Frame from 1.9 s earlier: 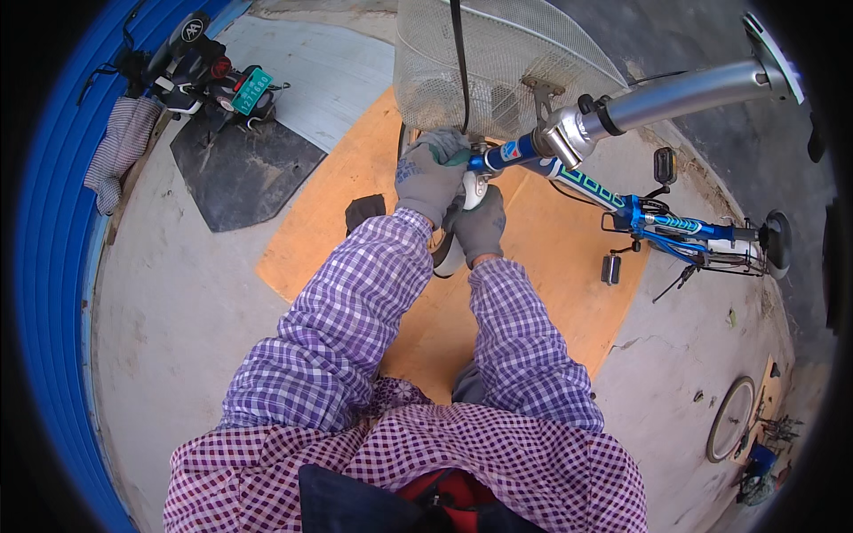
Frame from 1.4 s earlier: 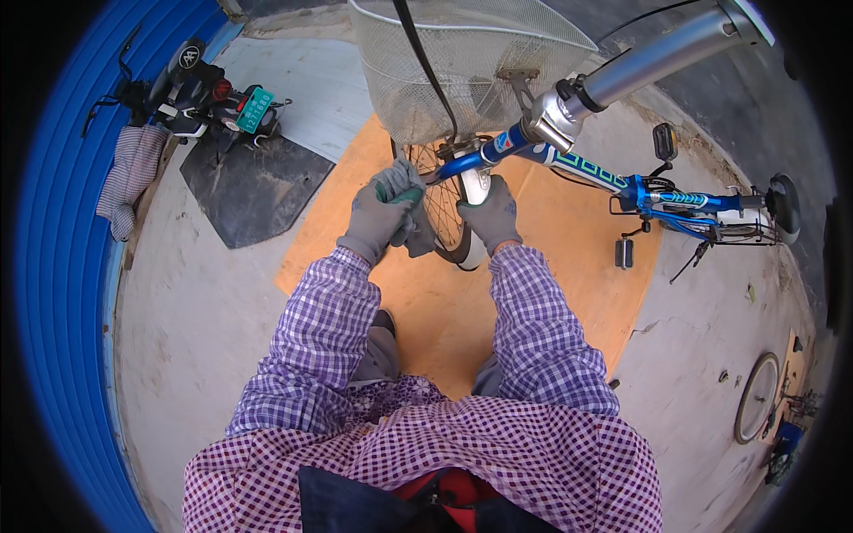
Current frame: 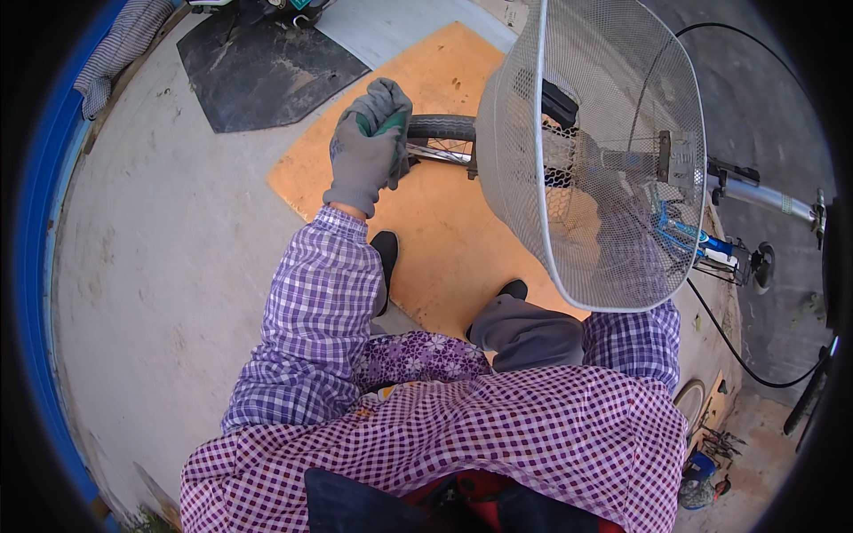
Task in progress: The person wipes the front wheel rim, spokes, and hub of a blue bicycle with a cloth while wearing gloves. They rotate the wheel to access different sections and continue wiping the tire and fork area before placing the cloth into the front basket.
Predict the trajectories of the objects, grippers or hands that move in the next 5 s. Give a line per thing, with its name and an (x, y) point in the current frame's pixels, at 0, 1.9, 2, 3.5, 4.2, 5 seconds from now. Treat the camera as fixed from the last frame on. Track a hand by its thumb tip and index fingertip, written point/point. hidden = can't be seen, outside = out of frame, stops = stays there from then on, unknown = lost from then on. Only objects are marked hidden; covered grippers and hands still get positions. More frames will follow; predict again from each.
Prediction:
grey cloth: (385, 107) (367, 179) (369, 180) (409, 188) (440, 278) (428, 181)
blue bicycle with wire basket: (593, 167) (538, 264) stops
small wooden stool: hidden hidden hidden hidden (542, 445) (459, 429)
left hand: (396, 129)/(387, 118) (371, 193)/(365, 175) (371, 190)/(365, 171) (411, 207)/(399, 192) (458, 318)/(433, 278) (431, 183)/(425, 175)
right hand: (567, 179)/(586, 153) (422, 362)/(433, 341) (420, 353)/(431, 333) (441, 338)/(447, 339) (517, 489)/(522, 486) (457, 379)/(459, 378)

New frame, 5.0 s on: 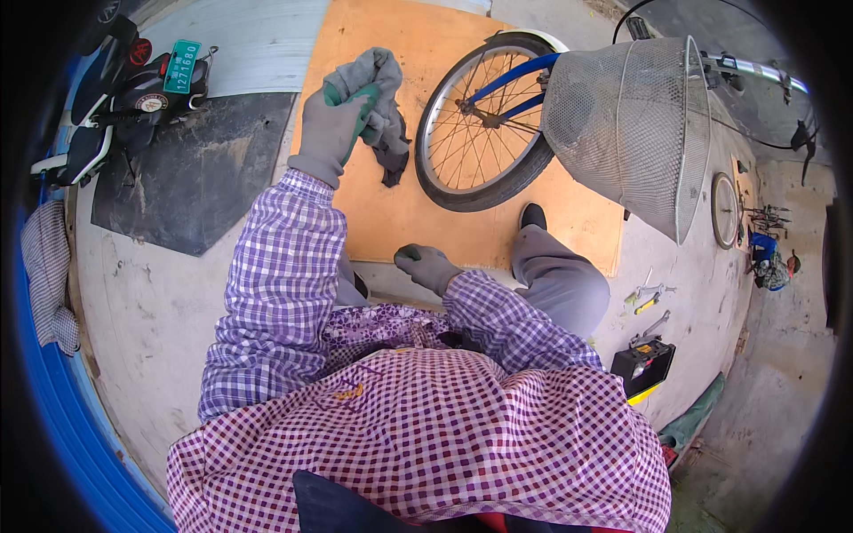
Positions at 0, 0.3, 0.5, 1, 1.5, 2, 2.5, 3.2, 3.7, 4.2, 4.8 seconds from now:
grey cloth: (376, 83) (342, 127) (359, 124) (359, 116) (355, 65) (344, 99) (377, 46) (381, 54) (365, 59) (363, 83) (392, 147)
blue bicycle with wire basket: (580, 93) (580, 93) (580, 93) (525, 40) (546, 28) (538, 38) (552, 22) (562, 22) (559, 28) (568, 24) (548, 45)
small wooden stool: (389, 298) (386, 300) (383, 300) (371, 304) stops
left hand: (377, 85)/(375, 78) (346, 129)/(342, 121) (354, 121)/(352, 108) (343, 108)/(347, 111) (396, 76)/(369, 67) (346, 75)/(354, 75) (381, 53)/(369, 61) (375, 61)/(359, 58) (369, 66)/(368, 62) (372, 73)/(366, 74) (416, 166)/(403, 156)
right hand: (396, 260)/(400, 261) (440, 206)/(442, 202) (472, 182)/(481, 176) (479, 155)/(499, 141) (477, 140)/(506, 129) (474, 140)/(505, 133) (479, 140)/(505, 131) (479, 143)/(511, 132) (479, 148)/(513, 136) (482, 145)/(518, 129) (487, 138)/(514, 130)

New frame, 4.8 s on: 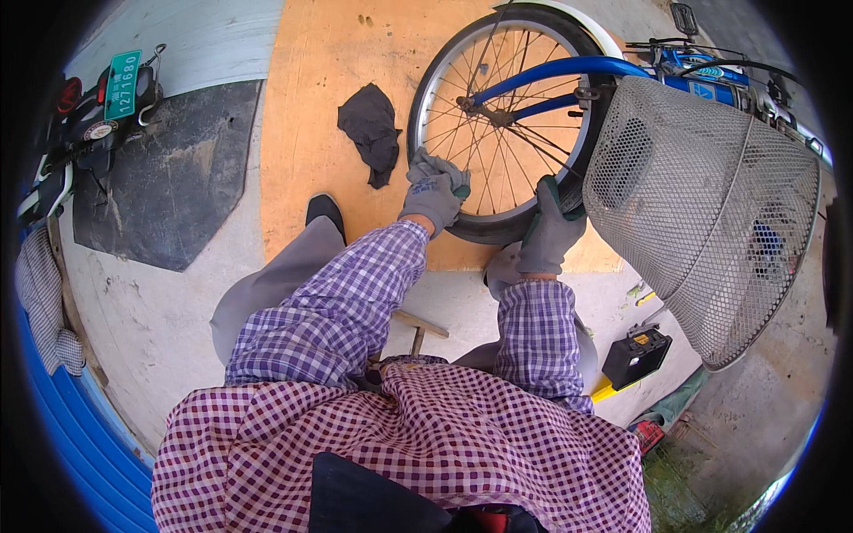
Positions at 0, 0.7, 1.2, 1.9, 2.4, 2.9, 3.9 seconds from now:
grey cloth: (437, 169) (460, 134) (474, 202) (448, 168) (461, 129) (487, 160) (458, 144)
blue bicycle with wire basket: (616, 99) (603, 94) (599, 108) (595, 96) (598, 83) (601, 92) (605, 91)
left hand: (460, 192)/(446, 180) (464, 155)/(453, 136) (482, 206)/(476, 199) (463, 202)/(439, 176) (464, 134)/(462, 134) (510, 202)/(496, 176) (451, 150)/(437, 136)

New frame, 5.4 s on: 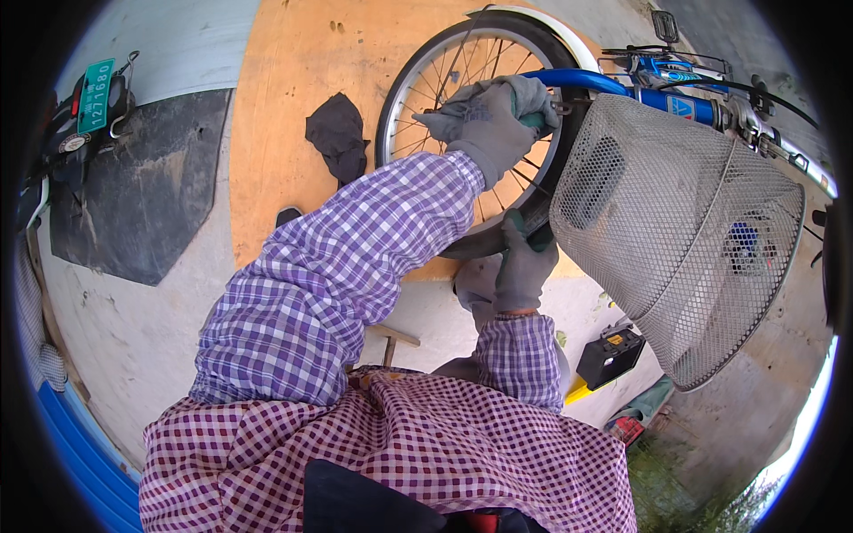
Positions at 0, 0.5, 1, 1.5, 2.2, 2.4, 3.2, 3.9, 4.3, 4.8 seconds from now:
grey cloth: (486, 101) (464, 113) (495, 112) (492, 111) (466, 100) (513, 130) (485, 100) (451, 124) (453, 173) (395, 126)
blue bicycle with wire basket: (594, 112) (595, 111) (595, 109) (600, 116) (592, 112) (588, 110) (585, 108) (586, 116) (596, 118) (560, 100)
left hand: (542, 128)/(536, 104) (520, 137)/(518, 126) (496, 149)/(490, 135) (539, 164)/(522, 145) (489, 149)/(493, 136) (525, 130)/(529, 135) (517, 142)/(506, 129) (450, 143)/(443, 135) (451, 245)/(458, 227) (420, 157)/(397, 148)

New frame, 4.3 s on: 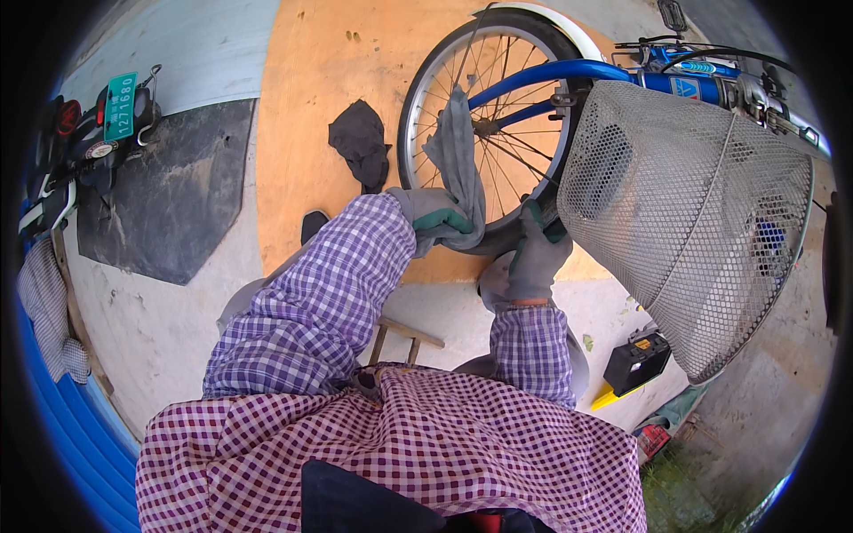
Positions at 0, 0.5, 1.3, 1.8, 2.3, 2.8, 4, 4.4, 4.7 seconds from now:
grey cloth: (456, 167) (394, 123) (406, 149) (399, 173) (414, 151) (399, 200) (397, 156) (394, 145) (417, 132)
blue bicycle with wire basket: (597, 101) (558, 85) (587, 98) (594, 92) (596, 89) (585, 92) (589, 81) (594, 86) (557, 75)
left hand: (457, 239)/(465, 221) (420, 153)/(397, 145) (419, 166)/(393, 150) (401, 206)/(390, 189) (433, 163)/(400, 142) (406, 191)/(382, 178) (399, 180)/(382, 156) (399, 143)/(388, 125) (415, 122)/(419, 103)
right hand: (527, 209)/(547, 197) (501, 209)/(524, 194) (517, 228)/(540, 210) (520, 220)/(545, 200) (521, 219)/(547, 199) (517, 223)/(542, 204) (515, 230)/(545, 202) (521, 230)/(544, 204) (506, 195)/(527, 175)

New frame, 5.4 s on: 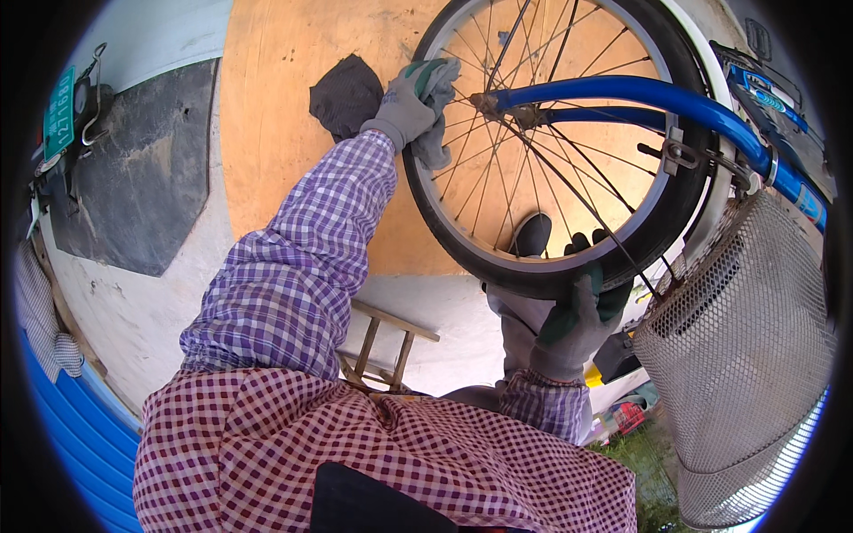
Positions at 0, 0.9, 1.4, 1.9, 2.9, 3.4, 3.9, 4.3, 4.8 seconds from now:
grey cloth: (437, 107) (411, 105) (431, 84) (433, 69) (484, 19) (507, 14) (493, 64) (468, 37) (471, 83)
blue bicycle with wire basket: (704, 141) (745, 200) (701, 191) (655, 177) (707, 172) (720, 176) (704, 177) (711, 177) (711, 176)
left hand: (437, 94)/(428, 61) (404, 127)/(385, 94) (422, 69)/(419, 52) (455, 47)/(444, 39) (527, 52)/(499, 26) (509, 17)/outside (490, 97)/(486, 75) (467, 50)/(445, 30) (478, 90)/(473, 68)
right hand: (581, 277)/(609, 246) (571, 340)/(612, 301) (592, 271)/(610, 262) (573, 252)/(593, 246) (613, 265)/(630, 248) (611, 283)/(634, 260) (606, 266)/(623, 251) (611, 272)/(629, 250) (620, 273)/(635, 252)

